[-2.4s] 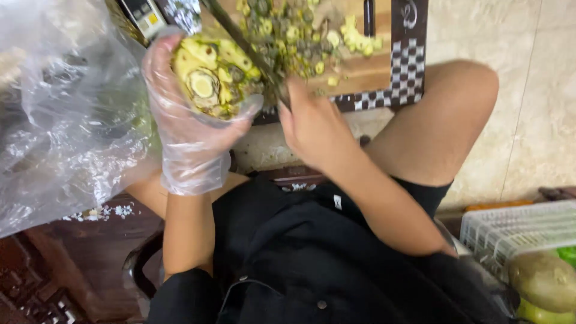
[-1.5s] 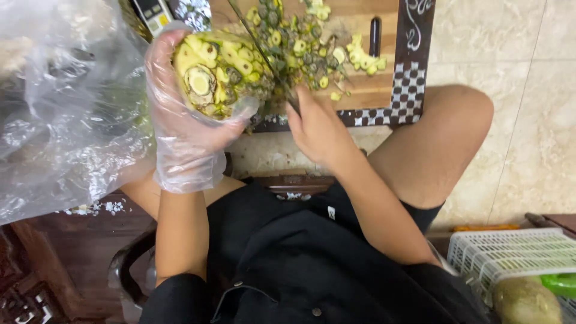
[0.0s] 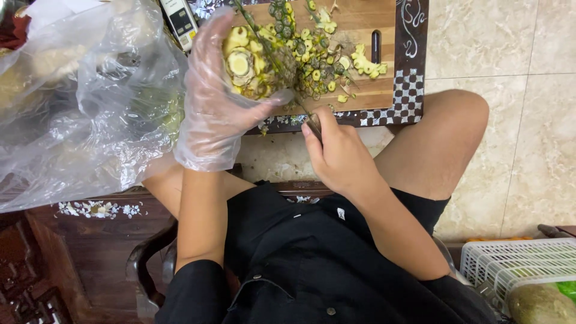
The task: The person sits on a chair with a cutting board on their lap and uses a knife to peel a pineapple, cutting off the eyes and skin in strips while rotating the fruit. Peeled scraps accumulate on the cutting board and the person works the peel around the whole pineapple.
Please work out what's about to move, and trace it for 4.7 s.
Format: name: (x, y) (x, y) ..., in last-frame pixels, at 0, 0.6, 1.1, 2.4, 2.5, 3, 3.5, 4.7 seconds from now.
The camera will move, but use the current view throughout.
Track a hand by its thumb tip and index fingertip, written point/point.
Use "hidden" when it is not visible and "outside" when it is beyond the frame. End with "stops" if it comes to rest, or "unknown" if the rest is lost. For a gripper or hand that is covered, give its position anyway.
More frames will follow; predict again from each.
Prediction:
pineapple with leafy crown: (254, 63) (240, 50) (256, 42) (259, 42) (246, 48) (253, 46) (261, 50) (237, 30)
large kitchen knife: (283, 79) (276, 68) (304, 64) (298, 63) (305, 74) (302, 68) (283, 68) (303, 55)
left hand: (288, 98)/(227, 20) (272, 72)/(211, 16) (296, 62)/outside (276, 79)/(225, 17) (258, 77)/(211, 21) (273, 86)/(218, 3) (283, 90)/(235, 14) (263, 56)/(205, 0)
right hand: (304, 130)/(312, 126) (302, 115)/(311, 98) (315, 99)/(322, 89) (306, 94)/(309, 83) (310, 97)/(314, 93) (320, 122)/(324, 124) (309, 131)/(317, 122) (309, 88)/(313, 84)

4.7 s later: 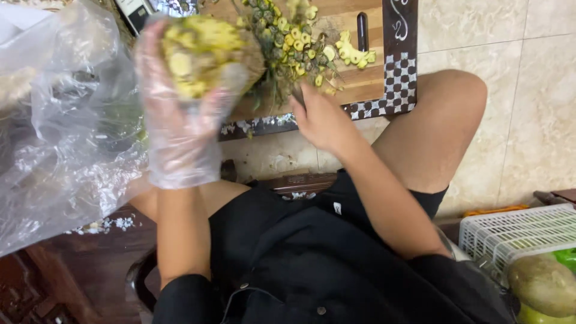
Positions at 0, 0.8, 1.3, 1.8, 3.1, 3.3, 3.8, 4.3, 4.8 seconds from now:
pineapple with leafy crown: (209, 58) (218, 72) (229, 85) (221, 69) (231, 74) (237, 77) (231, 68) (236, 71) (235, 79)
large kitchen knife: (286, 67) (254, 62) (265, 74) (275, 76) (281, 81) (287, 87) (265, 74) (280, 81) (265, 67)
left hand: (239, 84)/(171, 28) (260, 104)/(196, 47) (266, 118)/(202, 57) (248, 105)/(183, 49) (269, 120)/(208, 30) (273, 119)/(222, 33) (268, 100)/(199, 30) (270, 97)/(206, 36) (266, 109)/(201, 50)
right hand: (295, 101)/(299, 96) (281, 109)/(287, 100) (290, 115)/(294, 99) (294, 106)/(299, 102) (296, 133)/(302, 129) (304, 141)/(310, 137) (292, 123)/(300, 109) (303, 126)/(310, 113) (286, 106)/(292, 92)

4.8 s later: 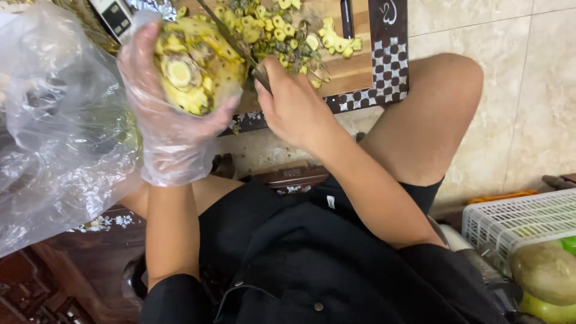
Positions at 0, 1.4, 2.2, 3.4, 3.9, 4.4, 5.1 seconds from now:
pineapple with leafy crown: (198, 65) (170, 81) (179, 81) (130, 122) (124, 121) (121, 120) (115, 122)
large kitchen knife: (238, 49) (331, 48) (304, 63) outside (217, 77) (253, 85) (265, 85)
pile of pineapple peel scraps: (277, 31) (277, 31) (277, 31) (259, 40) (246, 53) (258, 50) (261, 51)
left hand: (238, 96)/(151, 32) (182, 108)/(109, 65) (189, 103)/(126, 75) (117, 146)/(114, 103) (110, 145)/(111, 105) (111, 145)/(108, 104) (107, 147)/(101, 106)
right hand: (264, 91)/(270, 75) (331, 75)/(328, 85) (307, 89)/(305, 96) (303, 8)/(317, 2) (257, 119)/(254, 103) (288, 124)/(288, 107) (294, 131)/(292, 113)

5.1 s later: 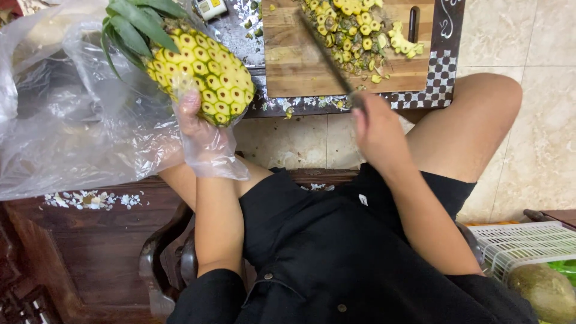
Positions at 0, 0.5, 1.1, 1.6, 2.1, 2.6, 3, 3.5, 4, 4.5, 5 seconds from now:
pineapple with leafy crown: (200, 75) (206, 77) (210, 77) (227, 86) (240, 89) (259, 74) (258, 87) (253, 105) (266, 86) (260, 89) (268, 87)
large kitchen knife: (335, 68) (351, 72) (312, 45) (334, 64) (342, 78) (349, 86) (327, 88) (329, 84) (325, 84) (294, 95) (310, 83)
pile of pineapple peel scraps: (351, 31) (358, 33) (354, 34) (371, 43) stops
left hand: (194, 94)/(184, 59) (201, 96)/(190, 60) (203, 95)/(191, 60) (210, 114)/(215, 66) (206, 111)/(255, 60) (238, 100)/(250, 70) (211, 91)/(283, 49) (204, 106)/(285, 73) (218, 96)/(265, 53) (232, 102)/(243, 72) (242, 105)/(250, 72)
right hand: (353, 114)/(355, 97) (371, 112)/(372, 96) (325, 80)/(323, 60) (345, 108)/(350, 92) (347, 119)/(342, 111) (338, 126)/(340, 120) (332, 130)/(324, 126) (333, 127)/(329, 122) (335, 137)/(338, 136) (321, 139)/(331, 133) (326, 126)/(333, 124)

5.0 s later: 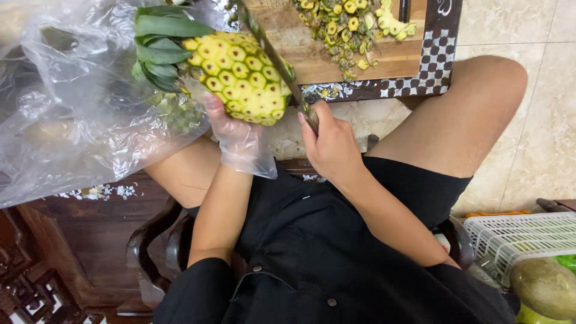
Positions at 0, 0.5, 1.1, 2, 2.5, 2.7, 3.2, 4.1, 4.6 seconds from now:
pineapple with leafy crown: (239, 76) (240, 72) (231, 65) (233, 63) (216, 75) (228, 78) (254, 69) (212, 63) (227, 68)
large kitchen knife: (282, 72) (284, 61) (283, 68) (290, 64) (303, 69) (291, 66) (313, 56) (254, 75) (272, 59)
left hand: (208, 98)/(221, 61) (209, 87)/(219, 56) (192, 77)/(202, 47) (193, 70)/(183, 39) (162, 78)/(225, 44) (170, 82)/(219, 28) (216, 81)/(244, 50) (194, 87)/(209, 50) (197, 86)/(206, 50)
right hand: (301, 118)/(309, 116) (296, 101)/(307, 99) (299, 121)/(309, 120) (297, 110)/(308, 113) (293, 115)/(294, 117) (279, 122)/(289, 116) (280, 120)/(304, 68) (288, 121)/(297, 116) (294, 113)/(303, 109)

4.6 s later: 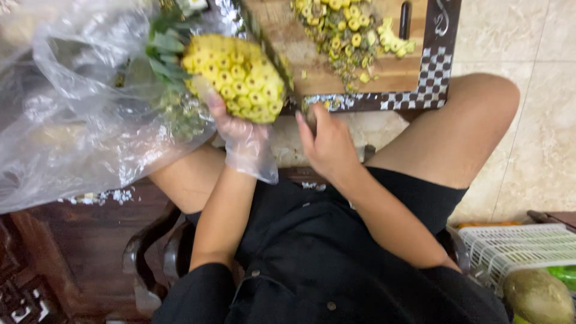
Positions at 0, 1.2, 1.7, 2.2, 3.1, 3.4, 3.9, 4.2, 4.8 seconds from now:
pineapple with leafy crown: (236, 76) (213, 74) (233, 70) (253, 79) (258, 62) (256, 67) (250, 66) (251, 70) (251, 63)
large kitchen knife: (281, 70) (312, 77) (312, 80) (329, 83) (312, 66) (294, 76) (281, 65) (284, 63) (283, 56)
left hand: (206, 94)/(215, 59) (202, 70)/(231, 49) (204, 76)/(251, 47) (237, 116)/(248, 57) (253, 75)/(218, 26) (249, 80)/(228, 49) (247, 79)/(208, 45) (250, 81)/(220, 51) (249, 74)/(210, 40)
right hand: (300, 122)/(309, 119) (309, 124)/(313, 131) (308, 128)/(311, 134) (319, 119)/(319, 122) (320, 111)/(317, 109) (307, 117)/(313, 106) (301, 107)/(312, 100) (297, 100)/(308, 93) (296, 93)/(305, 80)

